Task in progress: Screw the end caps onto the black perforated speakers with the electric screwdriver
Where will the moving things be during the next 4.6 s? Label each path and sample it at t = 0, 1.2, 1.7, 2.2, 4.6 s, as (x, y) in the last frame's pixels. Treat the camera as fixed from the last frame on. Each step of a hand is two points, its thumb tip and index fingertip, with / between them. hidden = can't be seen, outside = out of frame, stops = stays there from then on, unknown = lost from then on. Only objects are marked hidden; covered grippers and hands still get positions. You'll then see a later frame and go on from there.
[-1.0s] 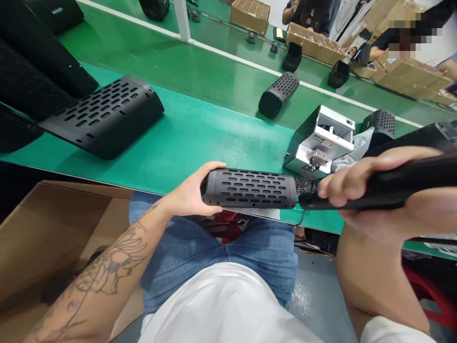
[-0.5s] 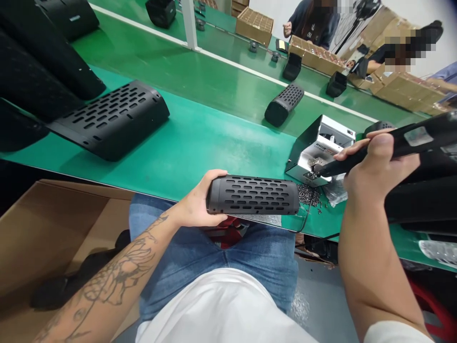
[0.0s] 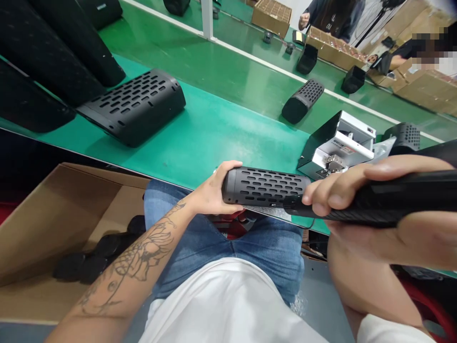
black electric screwdriver: (378, 200) (405, 158) (420, 152) (324, 180) (415, 202)
left hand: (240, 210)/(242, 165) (241, 208)/(241, 167) (242, 209)/(241, 167) (245, 211)/(244, 166) (280, 204)/(282, 167)
right hand: (450, 228)/(384, 181) (450, 125)/(411, 131) (417, 136)/(408, 141) unknown

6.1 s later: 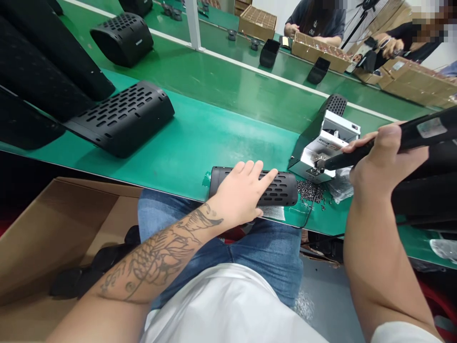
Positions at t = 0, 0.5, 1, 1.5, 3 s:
black electric screwdriver: (389, 142) (352, 189) (319, 181) (301, 188) (297, 182)
left hand: (258, 209)/(272, 171) (250, 206)/(258, 169) (250, 204)/(259, 170) (251, 205)/(258, 170) (234, 211)/(227, 164)
right hand: (381, 128)/(381, 134) (379, 196)/(331, 163) (287, 202)/(285, 174) (270, 211)/(274, 186) unknown

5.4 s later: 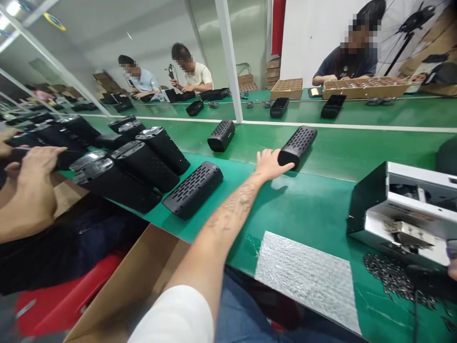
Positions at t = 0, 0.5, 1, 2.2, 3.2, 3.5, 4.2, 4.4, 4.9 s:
black perforated speaker: (298, 147) (309, 194) stops
black perforated speaker: (193, 189) (216, 197) (298, 264) (299, 265) (306, 268) (302, 267) (300, 268) (302, 267) (308, 271)
left hand: (290, 165)/(278, 152) (221, 210)/(219, 172) (295, 286)/(326, 247) (296, 288)/(327, 247) (292, 290)/(313, 242) (294, 289)/(315, 242) (295, 289)/(314, 242) (296, 287)/(314, 241) (304, 287)/(297, 238)

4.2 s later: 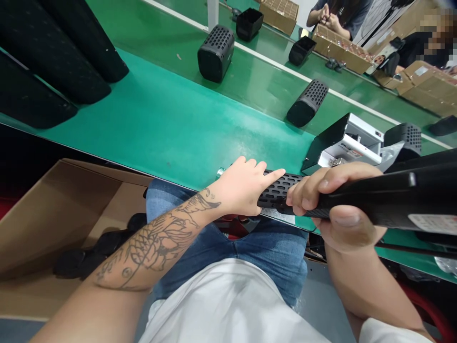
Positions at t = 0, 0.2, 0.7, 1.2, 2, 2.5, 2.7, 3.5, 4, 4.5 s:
black electric screwdriver: (382, 198) (406, 201) (435, 152) (420, 157) (348, 181) outside outside (451, 159) (444, 185) (443, 190)
black perforated speaker: (267, 190) (269, 189) (277, 187) (271, 188) (262, 186) (267, 190) (276, 195) (266, 181) stops
left hand: (259, 205)/(281, 172) (260, 204)/(281, 171) (272, 199)/(271, 166) (251, 209)/(251, 161) (255, 210)/(252, 160) (255, 220)/(238, 187) (263, 257)/(276, 244) (286, 201)/(275, 163) stops
right hand: (331, 219)/(325, 194) (427, 200)/(394, 170) (412, 145)/(413, 147) unknown

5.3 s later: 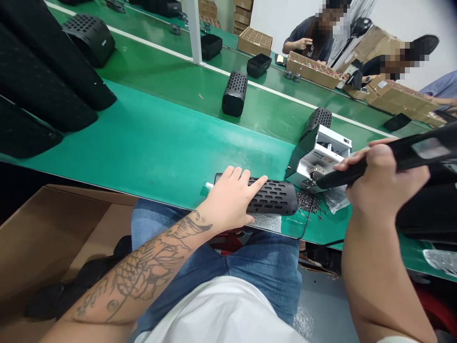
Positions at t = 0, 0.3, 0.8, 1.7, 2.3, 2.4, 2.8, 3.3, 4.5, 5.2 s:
black electric screwdriver: (389, 158) (364, 190) (338, 180) (389, 149) (362, 188) (351, 205) (288, 180) (286, 189) (431, 167) (424, 182)
black perforated speaker: (256, 194) (255, 196) (253, 197) (261, 198) (258, 199) (257, 200) (239, 200) (236, 201) (313, 109) (312, 122)
black perforated speaker: (235, 93) (235, 93) (235, 93) (235, 93) (235, 93) (235, 93) (235, 93) (235, 93) (235, 93) (316, 61)
left hand: (252, 216)/(262, 178) (248, 213)/(259, 177) (250, 212)/(261, 179) (255, 216)/(267, 181) (240, 220)/(239, 174) (239, 220)/(238, 177) (241, 221)/(238, 180) (240, 221)/(240, 181) (299, 133)/(286, 112) (272, 112)/(252, 101)
right hand: (367, 153)/(371, 152) (359, 195)/(338, 171) (289, 195)/(289, 182) (376, 136)/(381, 139) unknown

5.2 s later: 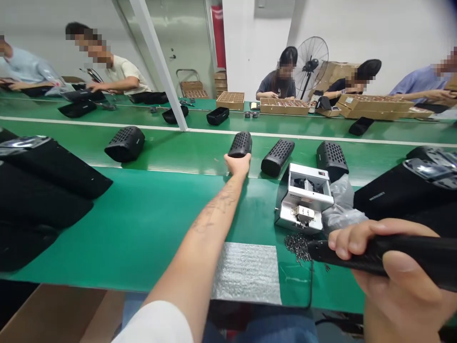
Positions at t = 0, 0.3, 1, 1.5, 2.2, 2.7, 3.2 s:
black electric screwdriver: (389, 254) (375, 279) outside (322, 320) (330, 317) (353, 216) outside
black perforated speaker: (239, 149) (219, 193) (238, 268) (238, 270) (238, 269) (243, 268) (243, 269)
left hand: (249, 158)/(230, 154) (207, 223)/(193, 193) (200, 311)/(209, 249) (202, 314)/(209, 250) (203, 312)/(209, 248) (214, 310)/(209, 242) (220, 312)/(212, 246)

